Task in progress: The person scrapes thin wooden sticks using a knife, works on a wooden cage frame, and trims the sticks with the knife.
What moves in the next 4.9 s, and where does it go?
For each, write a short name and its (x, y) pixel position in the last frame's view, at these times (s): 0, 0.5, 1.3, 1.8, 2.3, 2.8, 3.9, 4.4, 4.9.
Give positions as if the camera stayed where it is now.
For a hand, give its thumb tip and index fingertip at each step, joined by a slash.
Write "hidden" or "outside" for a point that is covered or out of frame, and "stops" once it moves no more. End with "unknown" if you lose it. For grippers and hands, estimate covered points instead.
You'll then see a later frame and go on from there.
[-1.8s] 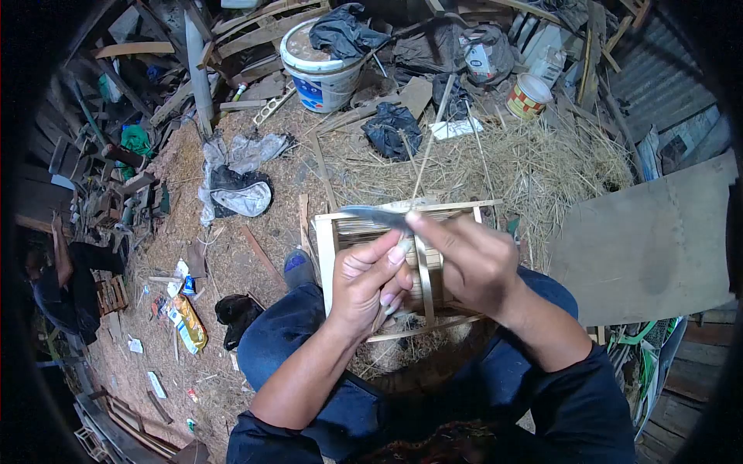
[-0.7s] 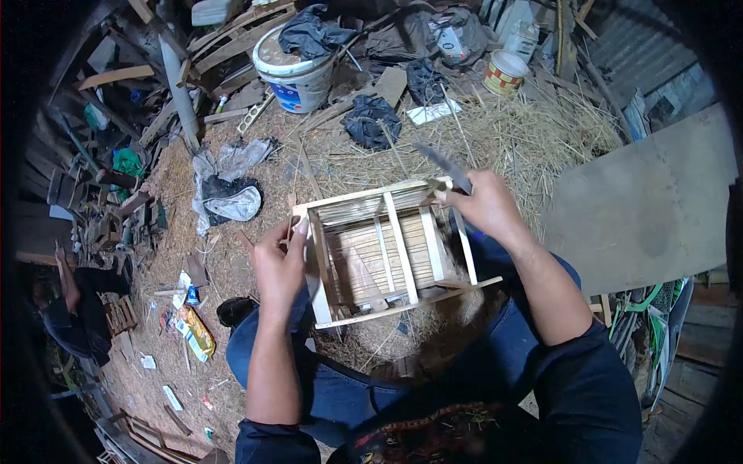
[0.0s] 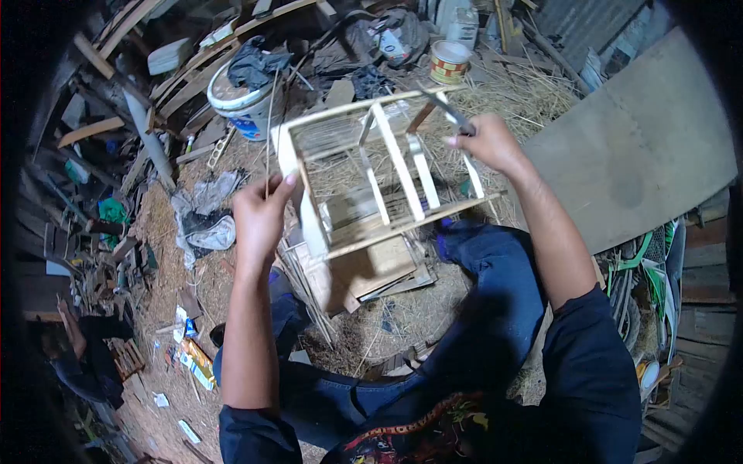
knife with black handle: (456, 118) (503, 138) (518, 166) (541, 269) (523, 308) (511, 321) (496, 292) (502, 291) (478, 300)
thin wooden stick: (268, 157) (397, 110) (412, 129) (512, 267) (496, 293) (480, 288) (475, 297) (472, 300) (464, 309)
wooden cage frame: (381, 176) (452, 140) (442, 157) stops
left hand: (292, 176)/(288, 178) (416, 114)/(411, 118) (412, 130)/(423, 141) (491, 295)/(492, 305) (478, 314)/(477, 323) (464, 319)/(452, 319) (454, 314)/(449, 337) (451, 316)/(446, 339) (441, 326)/(436, 348)
right hand: (449, 144)/(470, 149) (493, 148)/(504, 157) (506, 164)/(518, 163) (542, 284)/(550, 267) (524, 326)/(526, 313) (511, 330)/(516, 310) (505, 311)/(503, 288) (509, 305)/(508, 286) (495, 318)/(485, 297)

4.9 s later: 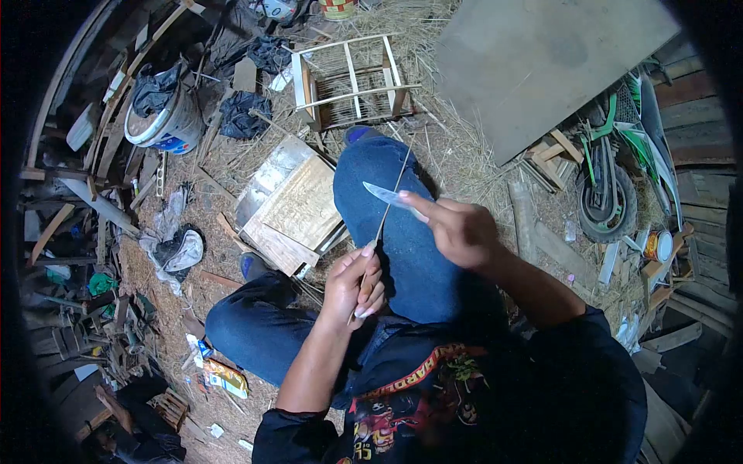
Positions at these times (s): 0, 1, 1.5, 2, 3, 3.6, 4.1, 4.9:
knife with black handle: (403, 202) (404, 205) (391, 231) (391, 222) (410, 201) (405, 206) (398, 214) (404, 209)
thin wooden stick: (384, 217) (394, 202) (397, 196) (396, 196) (391, 207) (390, 210) (395, 196) (393, 200)
left hand: (366, 244)/(369, 271) (377, 238)/(382, 265) (385, 239)/(387, 263) (380, 242)/(387, 263) (369, 233)/(371, 251) (370, 231)/(371, 249) (369, 232)/(370, 250) (371, 229)/(376, 251)
right hand: (433, 216)/(408, 195) (438, 222)/(412, 200) (434, 244)/(402, 227) (433, 231)/(405, 216) (440, 215)/(419, 197) (429, 220)/(411, 199) (432, 230)/(411, 210) (429, 226)/(410, 205)

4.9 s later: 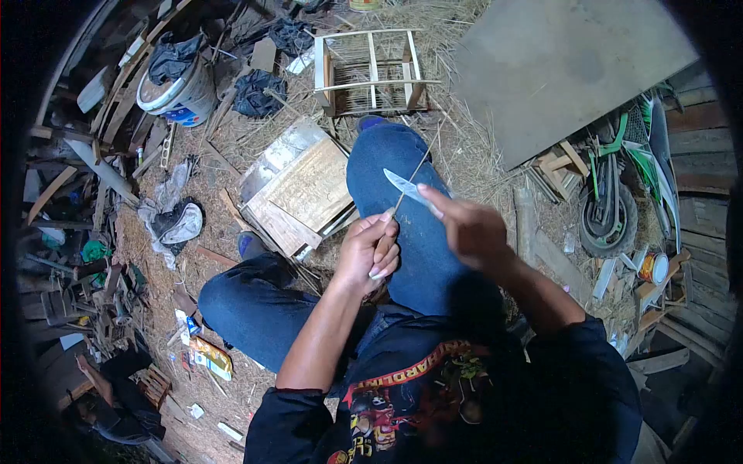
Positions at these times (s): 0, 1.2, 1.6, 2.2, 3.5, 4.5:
knife with black handle: (419, 194) (409, 205) (425, 185) (411, 208) (419, 193) (432, 181)
left hand: (385, 209)/(388, 231) (397, 217)/(397, 241) (400, 225)/(390, 238) (395, 237)/(389, 235) (393, 238)/(390, 236) (398, 207)/(391, 229)
right hand: (442, 213)/(426, 190) (448, 214)/(425, 195) (452, 201)/(433, 183) (443, 223)/(422, 206) (456, 212)/(436, 196) (455, 207)/(439, 186)

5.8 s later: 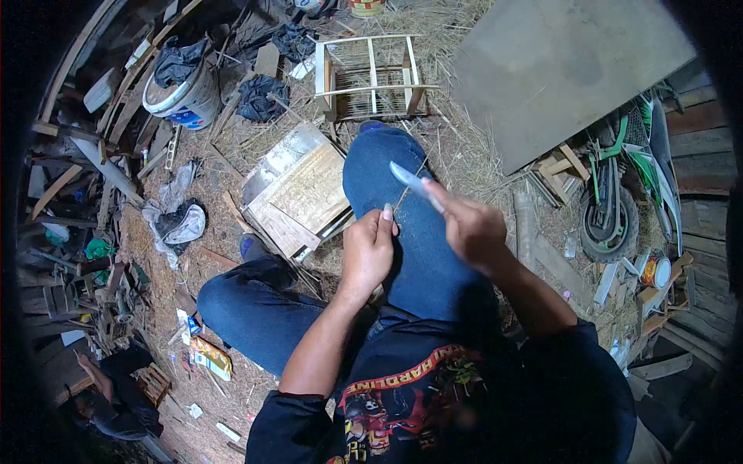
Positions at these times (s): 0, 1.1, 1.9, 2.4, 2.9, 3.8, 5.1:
knife with black handle: (423, 187) (412, 203) (427, 190) (413, 205) (417, 196) (419, 191) (413, 196)
left hand: (387, 209)/(390, 232) (388, 210)/(391, 232) (392, 220)/(384, 235) (392, 222)/(379, 235) (394, 226)/(382, 235) (390, 226)/(382, 236) (386, 228)/(378, 241)

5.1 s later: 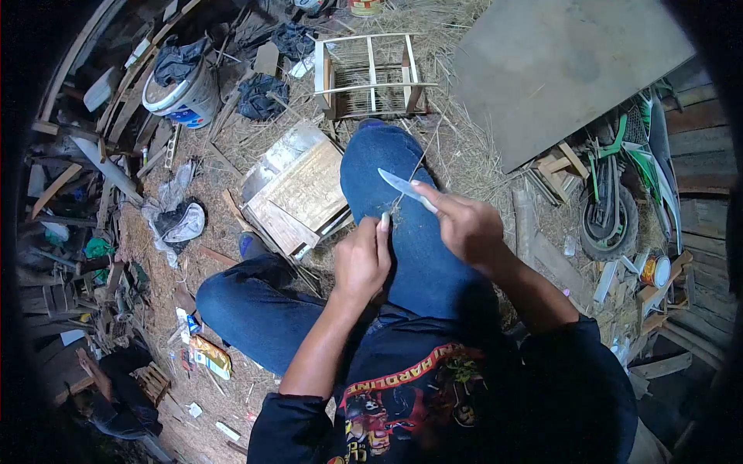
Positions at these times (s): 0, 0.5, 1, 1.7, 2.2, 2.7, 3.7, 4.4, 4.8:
knife with black handle: (412, 191) (412, 196) (418, 194) (412, 199) (406, 203) (458, 200) (473, 152) (496, 225) (457, 152)
thin wooden stick: (412, 175) (414, 173) (414, 172) (413, 176) (412, 176) (416, 182) (418, 170) (325, 261) (353, 241)
left hand: (385, 224)/(377, 237) (389, 223)/(381, 236) (389, 221)/(381, 236) (389, 221)/(382, 235) (388, 219)/(381, 234) (380, 219)/(373, 235) (341, 189)/(352, 215) (298, 180)/(318, 188) (353, 206)/(367, 199)
right hand: (442, 206)/(421, 185) (435, 215)/(418, 192) (446, 211)/(424, 188) (442, 217)/(420, 193) (442, 225)/(413, 202) (443, 218)/(448, 196) (430, 157)/(430, 152) (479, 232)/(478, 212) (443, 134)/(422, 121)

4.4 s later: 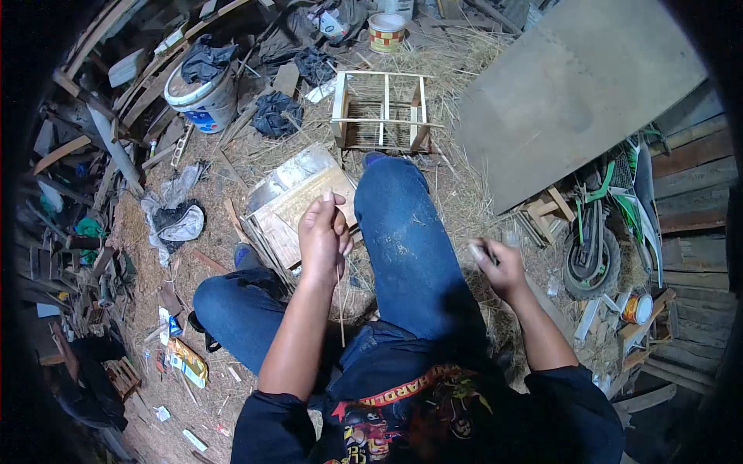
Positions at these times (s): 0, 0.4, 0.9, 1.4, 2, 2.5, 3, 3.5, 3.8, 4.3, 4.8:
knife with black handle: (489, 252) (462, 185) (440, 165) (441, 204) (415, 230) (406, 227) (412, 216) (418, 203) (419, 193) stops
thin wooden stick: (338, 267) (364, 253) (398, 228) (394, 234) (396, 232) (395, 235) (395, 236) (389, 250) (387, 258) (384, 257) (379, 262)
left hand: (324, 191)/(340, 201) (368, 221)/(380, 217) (396, 230)/(403, 238) (393, 227)/(400, 242) (394, 226)/(403, 242) (396, 235)/(399, 247) (397, 237)/(398, 249) (394, 231)/(397, 256) (393, 227)/(398, 252) (393, 230)/(393, 253) (388, 233)/(397, 250)
right hand: (473, 257)/(474, 239) (453, 167)/(435, 156) (413, 164)/(416, 182) (437, 209)/(441, 199) (428, 244)/(418, 223) (431, 236)/(411, 225) (434, 231)/(416, 215) (428, 208)/(426, 205) (425, 193)/(429, 197) (423, 198)/(432, 206) (418, 190)/(429, 199)

